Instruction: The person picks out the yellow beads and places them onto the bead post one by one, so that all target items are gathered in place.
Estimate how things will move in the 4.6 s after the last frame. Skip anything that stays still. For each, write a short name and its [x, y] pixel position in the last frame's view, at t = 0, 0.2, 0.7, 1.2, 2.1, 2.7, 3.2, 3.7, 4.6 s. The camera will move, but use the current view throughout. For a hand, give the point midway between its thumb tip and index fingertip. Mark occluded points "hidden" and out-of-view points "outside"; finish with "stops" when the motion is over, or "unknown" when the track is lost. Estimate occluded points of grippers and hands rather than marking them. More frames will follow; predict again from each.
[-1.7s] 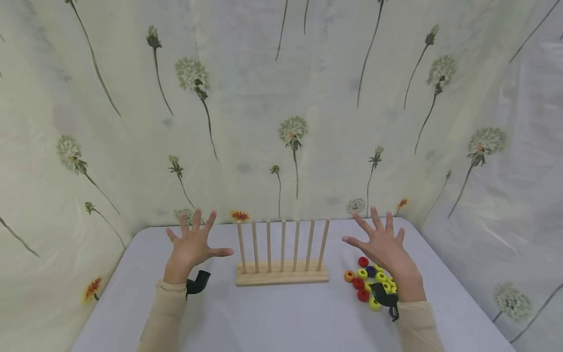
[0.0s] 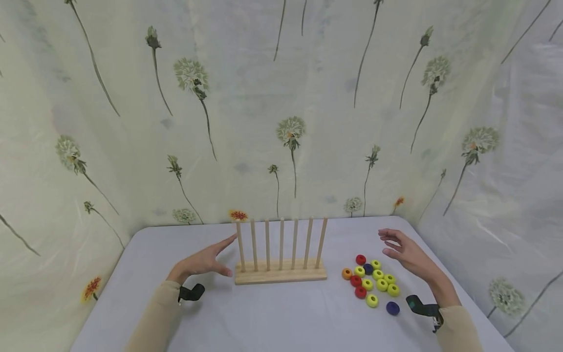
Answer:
left hand: [248, 250] [250, 254] [251, 258] [254, 264] stops
right hand: [387, 238] [390, 243] [397, 255] [399, 264] [396, 272] [394, 274] [394, 274] [394, 273] [397, 267]

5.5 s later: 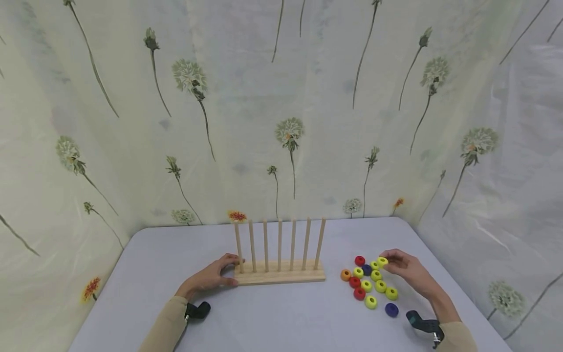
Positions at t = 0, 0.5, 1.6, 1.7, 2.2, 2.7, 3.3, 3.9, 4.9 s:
yellow bead: [382, 262] [369, 263] [352, 253] [351, 250] [349, 233] [347, 218] [334, 214] [328, 215] [325, 217]
right hand: [388, 258] [376, 259] [359, 251] [358, 249] [357, 233] [355, 217] [344, 213] [337, 213] [334, 216]

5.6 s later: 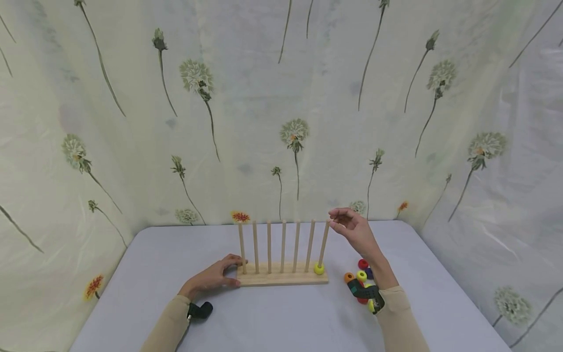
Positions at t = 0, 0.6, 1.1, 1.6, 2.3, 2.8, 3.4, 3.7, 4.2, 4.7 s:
right hand: [339, 218] [341, 218] [343, 220] [356, 227] [379, 243] [395, 259] [409, 273] [405, 280] [401, 287] [400, 291]

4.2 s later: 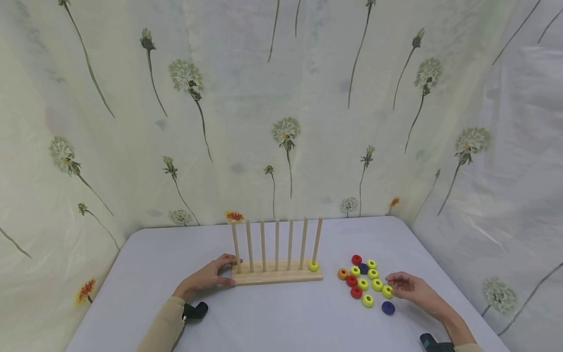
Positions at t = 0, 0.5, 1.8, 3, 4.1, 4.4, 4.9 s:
yellow bead: [388, 291] [388, 291] [389, 287] [374, 273] [342, 256] [340, 249] [339, 235]
right hand: [393, 281] [393, 285] [393, 282] [379, 267] [348, 253] [347, 245] [347, 232]

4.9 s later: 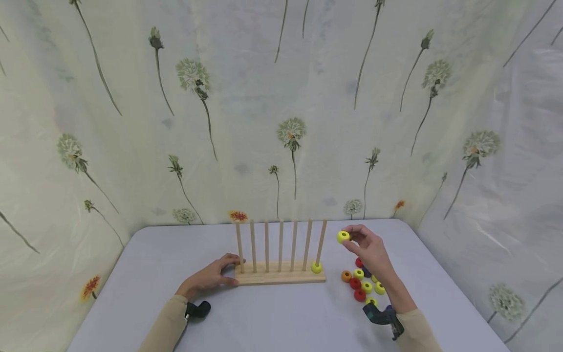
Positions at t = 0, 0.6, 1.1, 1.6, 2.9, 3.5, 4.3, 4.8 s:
yellow bead: [343, 237] [337, 218] [330, 214] [328, 215] [326, 217] [317, 263] stops
right hand: [351, 234] [345, 217] [340, 214] [337, 213] [335, 215] [337, 216] [339, 223] [351, 237]

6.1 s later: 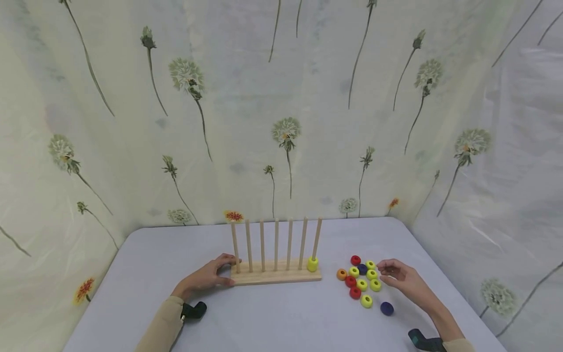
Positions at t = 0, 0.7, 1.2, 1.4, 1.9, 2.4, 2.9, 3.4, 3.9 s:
yellow bead: [376, 286] [376, 286] [375, 285] [374, 285] [374, 285] [376, 283] [377, 281] [367, 280] [359, 271]
right hand: [385, 267] [382, 273] [382, 279] [382, 280] [380, 281] [382, 279] [381, 277] [373, 275] [365, 267]

